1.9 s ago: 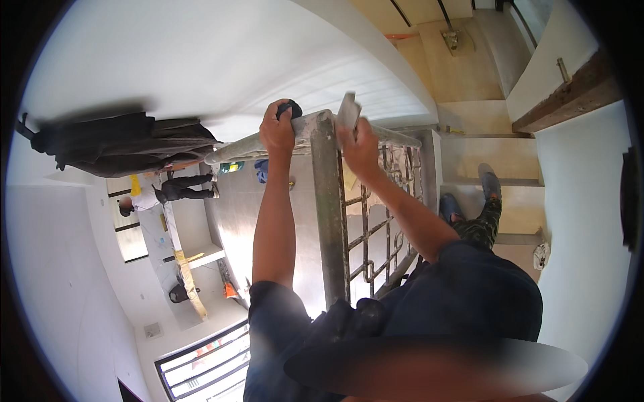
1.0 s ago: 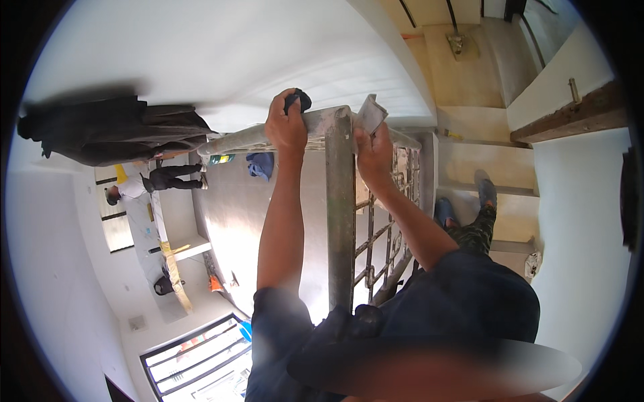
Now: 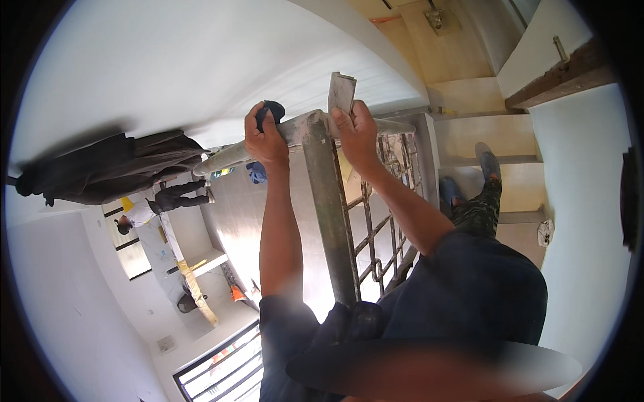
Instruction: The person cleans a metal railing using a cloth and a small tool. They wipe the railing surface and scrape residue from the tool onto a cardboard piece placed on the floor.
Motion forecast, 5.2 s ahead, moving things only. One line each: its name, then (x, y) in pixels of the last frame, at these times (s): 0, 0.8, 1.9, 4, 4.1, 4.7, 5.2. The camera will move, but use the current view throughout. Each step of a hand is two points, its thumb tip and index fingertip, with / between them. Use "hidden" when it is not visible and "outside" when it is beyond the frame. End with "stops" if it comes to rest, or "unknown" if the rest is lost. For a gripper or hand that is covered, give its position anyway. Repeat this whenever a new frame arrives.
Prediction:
folded gray sandpaper: (341, 94) (348, 110) (346, 118) (349, 120) (350, 128) (348, 113) (348, 126)
right hand: (332, 119)/(340, 118) (339, 118)/(346, 123) (339, 137)/(346, 121) (332, 118)/(345, 129) (332, 119)/(344, 128) (333, 122)/(337, 128) (334, 127)/(346, 129)

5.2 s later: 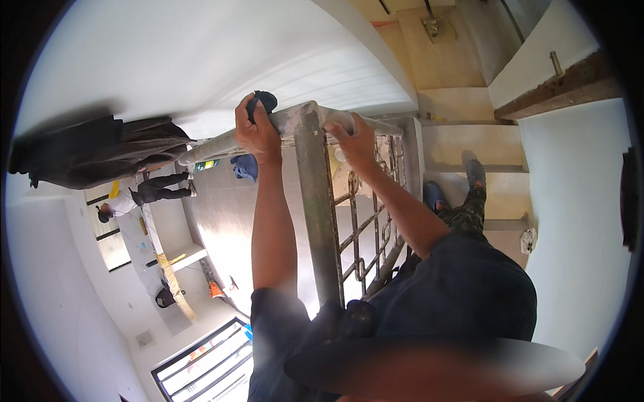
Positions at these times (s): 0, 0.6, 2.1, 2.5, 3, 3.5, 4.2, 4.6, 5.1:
folded gray sandpaper: (340, 122) (343, 110) (344, 97) (344, 114) (337, 99) (335, 99) (342, 108) (338, 119) (345, 120)
right hand: (326, 122)/(337, 125) (329, 117)/(335, 113) (329, 106)/(335, 119) (330, 115)/(333, 134) (324, 104)/(331, 120) (320, 110)/(322, 125) (332, 113)/(348, 118) (322, 128)/(343, 125) (330, 129)/(341, 126)

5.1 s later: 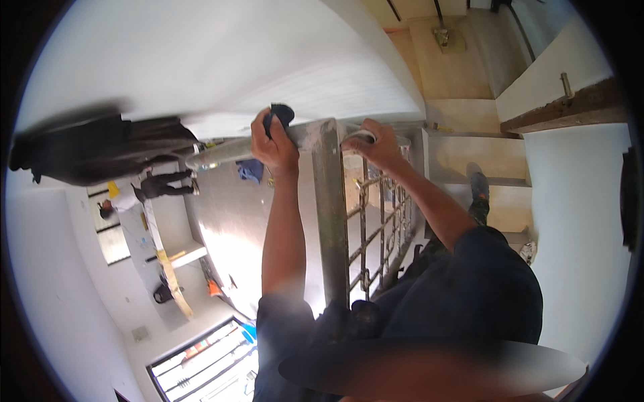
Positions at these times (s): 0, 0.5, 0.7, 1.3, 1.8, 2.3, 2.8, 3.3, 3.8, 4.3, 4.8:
folded gray sandpaper: (359, 135) (365, 132) (361, 127) (364, 124) (363, 119) (360, 124) (363, 126) (368, 121) (358, 124) (350, 129) (349, 124)
right hand: (344, 143)/(355, 140) (350, 133)/(364, 132) (347, 138)/(360, 133) (350, 138)/(356, 131) (349, 132)/(355, 128) (347, 134)/(352, 127) (347, 138)/(349, 131) (351, 135)/(356, 129) (344, 138)/(345, 130) (342, 141)/(347, 133) (343, 139)/(350, 133)

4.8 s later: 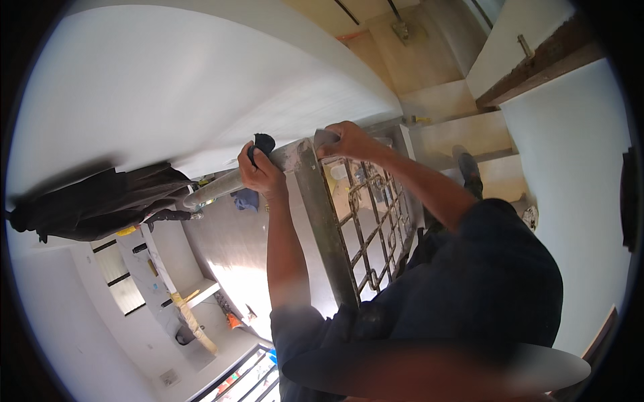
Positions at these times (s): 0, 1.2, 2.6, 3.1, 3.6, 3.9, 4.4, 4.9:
folded gray sandpaper: (325, 139) (320, 128) (331, 133) (354, 129) (433, 144) (479, 149) (512, 128) (484, 138)
left hand: (253, 149)/(250, 143) (253, 150)/(250, 143) (256, 146)/(253, 139) (259, 138)/(255, 132) (331, 137)/(328, 136) (325, 138)/(321, 132) (316, 142)/(314, 135) (321, 140)/(321, 138)
right hand: (322, 154)/(328, 147) (321, 148)/(331, 143) (318, 130)/(334, 150) (346, 128)/(357, 139) (442, 154)/(441, 137) (479, 136)/(475, 118) (522, 109)/(502, 123) (497, 137)/(471, 133)

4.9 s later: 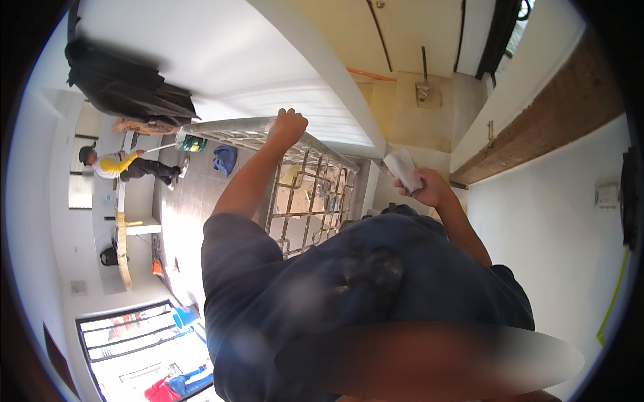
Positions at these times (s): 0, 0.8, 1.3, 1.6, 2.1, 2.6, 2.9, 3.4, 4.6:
folded gray sandpaper: (402, 169) (340, 156) (349, 161) (370, 164) (292, 119) (300, 124) (303, 118) (304, 123) (296, 130)
small black cloth: hidden (320, 142) (315, 122) (294, 139) (257, 170) (263, 177) (265, 177) (265, 175) (259, 177)
left hand: (297, 128)/(298, 127) (324, 146)/(321, 134) (315, 137)/(311, 126) (304, 149)/(301, 142) (257, 172)/(254, 163) (264, 180)/(261, 171) (266, 180)/(263, 170) (267, 180)/(265, 170) (260, 178)/(256, 171)
right hand: (411, 169)/(396, 164) (343, 150)/(334, 149) (360, 162)/(350, 154) (375, 162)/(368, 160) (298, 140)/(296, 116) (305, 141)/(299, 118) (306, 140)/(300, 119) (308, 135)/(300, 116) (300, 153)/(300, 128)

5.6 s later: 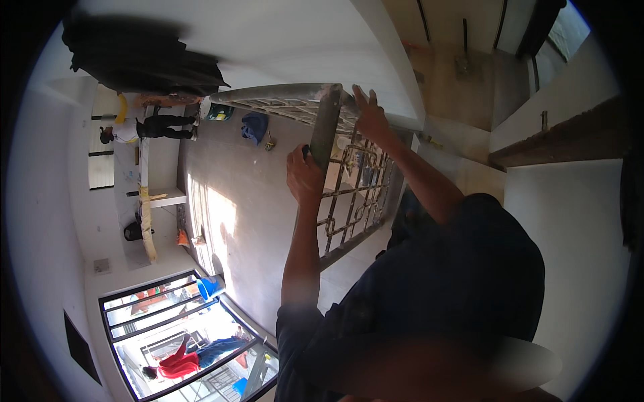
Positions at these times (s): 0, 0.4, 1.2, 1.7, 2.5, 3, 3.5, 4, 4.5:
right hand: (360, 121)/(354, 88) (352, 121)/(348, 88) (351, 90)/(350, 94) (351, 95)/(351, 91) (350, 106)/(353, 95) (352, 105)/(355, 96) (339, 102)/(347, 89) (364, 93)/(371, 84) (343, 111)/(348, 105)

